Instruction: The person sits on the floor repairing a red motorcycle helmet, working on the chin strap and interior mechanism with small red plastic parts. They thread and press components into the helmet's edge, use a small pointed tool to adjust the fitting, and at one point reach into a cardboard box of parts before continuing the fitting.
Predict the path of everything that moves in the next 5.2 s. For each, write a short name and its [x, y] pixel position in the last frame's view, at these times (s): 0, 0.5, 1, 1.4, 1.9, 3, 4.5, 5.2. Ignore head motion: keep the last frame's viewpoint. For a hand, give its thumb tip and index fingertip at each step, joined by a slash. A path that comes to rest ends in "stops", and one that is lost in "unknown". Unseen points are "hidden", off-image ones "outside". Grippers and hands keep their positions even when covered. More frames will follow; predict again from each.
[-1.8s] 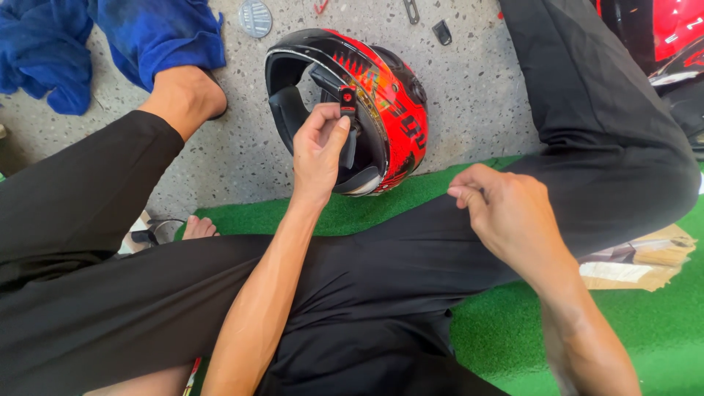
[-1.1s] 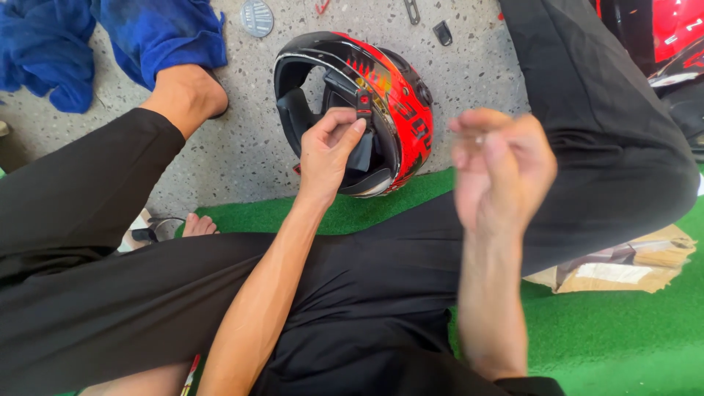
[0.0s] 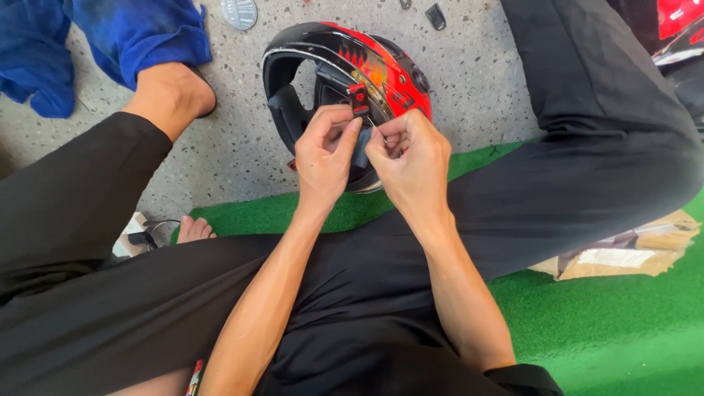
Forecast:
red and black motorcycle helmet: [348, 106] [352, 109] [350, 108] [348, 110] [349, 111] [335, 109] stops
red and black chin strap buckle: [359, 99] [364, 106] [350, 111] [353, 113] [364, 116] [360, 102] [372, 114] [339, 141]
small metal pin: [373, 123] [371, 122] [355, 135] hidden hidden hidden hidden hidden
left hand: [358, 122]/[355, 116] [360, 126]/[355, 115] [354, 128]/[354, 117] [355, 131]/[359, 122] [358, 134]/[360, 127] [357, 123]/[353, 115] [351, 126]/[350, 113] [339, 131]/[341, 125]
right hand: [370, 130]/[384, 134] [369, 127]/[380, 133] [356, 147]/[365, 140] [371, 136]/[377, 128] [379, 113]/[375, 120] [381, 135]/[387, 113] [370, 128]/[390, 115] [375, 126]/[368, 119]

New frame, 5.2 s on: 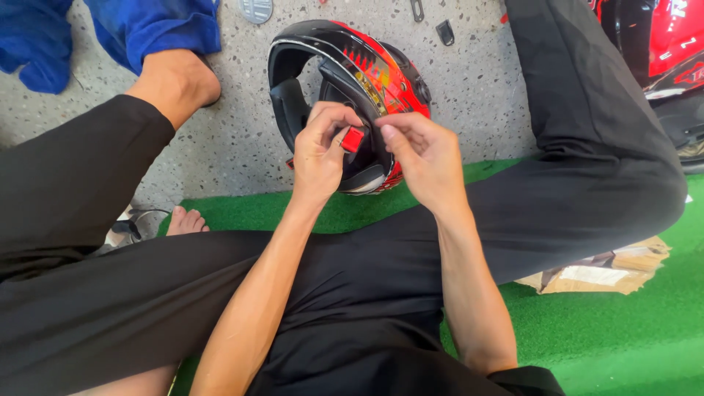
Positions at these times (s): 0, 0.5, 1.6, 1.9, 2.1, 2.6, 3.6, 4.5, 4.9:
red and black chin strap buckle: [352, 140] [353, 142] [351, 155] [344, 159] [343, 155] [338, 153] [343, 155] stops
small metal pin: hidden [364, 135] [434, 174] [436, 195] [413, 177] [366, 140] [364, 145] hidden hidden
left hand: [353, 129]/[356, 123] [358, 136]/[360, 132] [362, 148]/[348, 153] [358, 148]/[357, 149] [356, 150]/[355, 145] [351, 148]/[352, 137] stops
right hand: [390, 128]/[383, 121] [369, 137]/[369, 128] [441, 178]/[439, 158] [422, 211]/[427, 179] [432, 196]/[446, 175] [375, 147]/[379, 137] [370, 149]/[371, 139] stops

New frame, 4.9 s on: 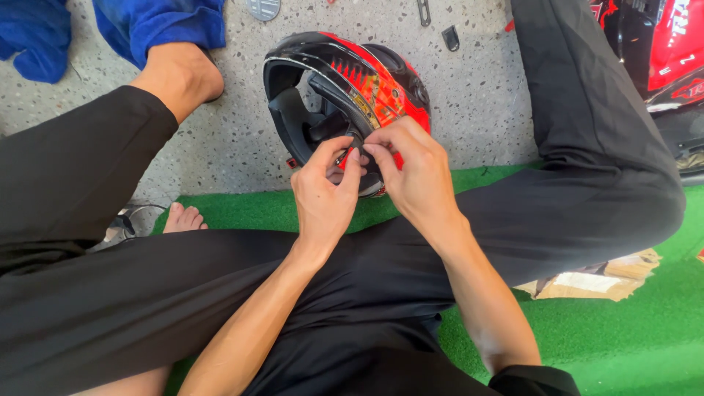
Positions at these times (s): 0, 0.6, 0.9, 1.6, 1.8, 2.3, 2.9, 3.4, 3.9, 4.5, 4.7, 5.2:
red and black motorcycle helmet: [347, 112] [354, 110] [354, 111] [352, 107] [353, 103] [352, 97] [354, 97] [352, 102] [352, 111] stops
red and black chin strap buckle: [343, 160] [367, 150] [380, 145] [400, 125] [399, 126] [396, 130] [393, 133] [380, 146] [359, 158] [348, 165] [338, 164] [338, 168]
small metal pin: hidden hidden hidden [342, 146] [354, 145] [376, 141] [372, 140] [365, 148] hidden hidden hidden hidden
left hand: [356, 153]/[351, 137] [342, 160]/[362, 139] [365, 157]/[364, 138] [339, 151]/[330, 148] [322, 166]/[310, 169] [372, 149]/[362, 147] [370, 145]/[360, 143] [359, 149]/[354, 139] [357, 150]/[353, 141] [368, 166]/[344, 145] [355, 156]/[340, 145] [354, 159]/[351, 152]
right hand: [369, 148]/[373, 141] [369, 164]/[382, 141] [372, 158]/[385, 138] [399, 131]/[395, 127] [401, 129]/[393, 129] [394, 135]/[392, 120] [394, 140]/[393, 121] [375, 162]/[386, 137] [380, 168]/[386, 149] [372, 154]/[374, 150] [418, 154]/[422, 147] [471, 158]/[472, 148]

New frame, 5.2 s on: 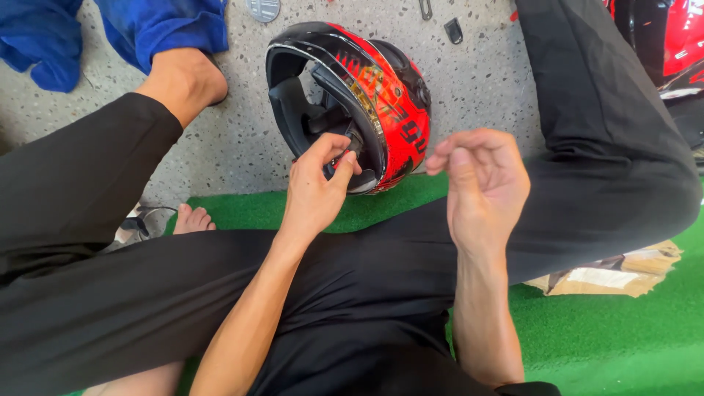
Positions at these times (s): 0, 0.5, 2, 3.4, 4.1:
red and black motorcycle helmet: [349, 108] [348, 107] [343, 107] [342, 107] [342, 89]
red and black chin strap buckle: [337, 164] [343, 161] [371, 150] [398, 121] [388, 129]
small metal pin: hidden [370, 150] hidden [328, 184] [360, 136]
left hand: [352, 154]/[349, 148] [352, 157]/[352, 142] [352, 168]/[340, 133] [333, 184]/[320, 186] [356, 144]/[348, 137]
right hand: [467, 149]/[468, 138] [384, 153]/[374, 138] [360, 159]/[365, 136] [393, 115]/[389, 112] [386, 136]/[382, 117]

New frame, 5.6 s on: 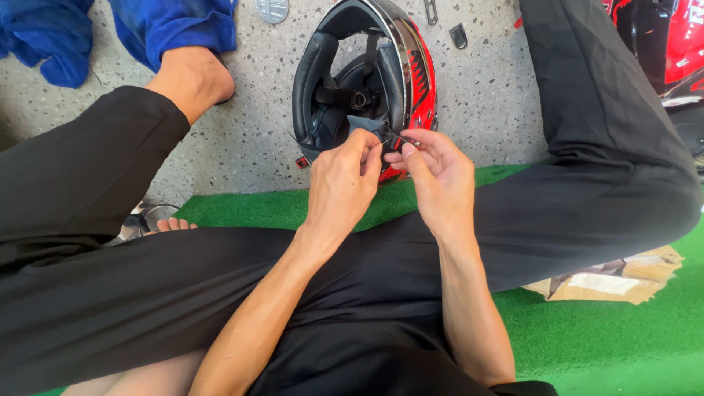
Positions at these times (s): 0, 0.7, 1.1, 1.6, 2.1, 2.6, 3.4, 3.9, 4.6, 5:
red and black motorcycle helmet: [364, 88] [370, 100] [372, 104] [374, 101] [374, 99] [372, 95] [372, 95] [371, 98] [364, 96] [364, 97]
red and black chin strap buckle: [406, 144] [378, 163] [375, 161] [382, 157] [364, 152] [366, 150] [362, 148] [362, 149] [360, 144] [359, 140]
metal utility knife: [430, 10] [430, 10] [430, 10] [430, 10] [430, 10] [430, 10] [430, 10] [430, 10] [430, 10] outside
left hand: [380, 147]/[373, 145] [371, 147]/[377, 141] [360, 153]/[379, 140] [378, 169]/[381, 142] [376, 148]/[373, 135] [377, 148]/[374, 136] [372, 146]/[369, 132] [373, 146]/[369, 133] [373, 143]/[368, 129] [374, 139]/[370, 128]
right hand: [407, 148]/[402, 134] [398, 166]/[405, 149] [393, 153]/[394, 139] [393, 148]/[393, 142] [399, 144]/[394, 135] [389, 144]/[389, 135] [397, 146]/[399, 146] [393, 151]/[400, 129] [453, 72]/[451, 67] [427, 2]/outside

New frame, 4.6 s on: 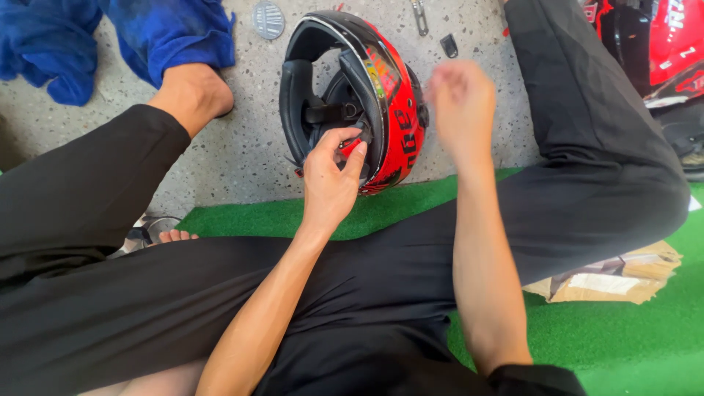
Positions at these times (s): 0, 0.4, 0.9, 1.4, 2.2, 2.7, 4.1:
metal utility knife: [419, 15] [420, 5] [432, 85] [378, 140] [378, 139] [378, 140] [427, 87]
right hand: [437, 78]/[436, 74] [412, 17]/[435, 4] [449, 87]/[427, 89] [382, 160]/[379, 148] [384, 158]/[374, 151] [386, 157]/[372, 150] [374, 130]/[378, 126]

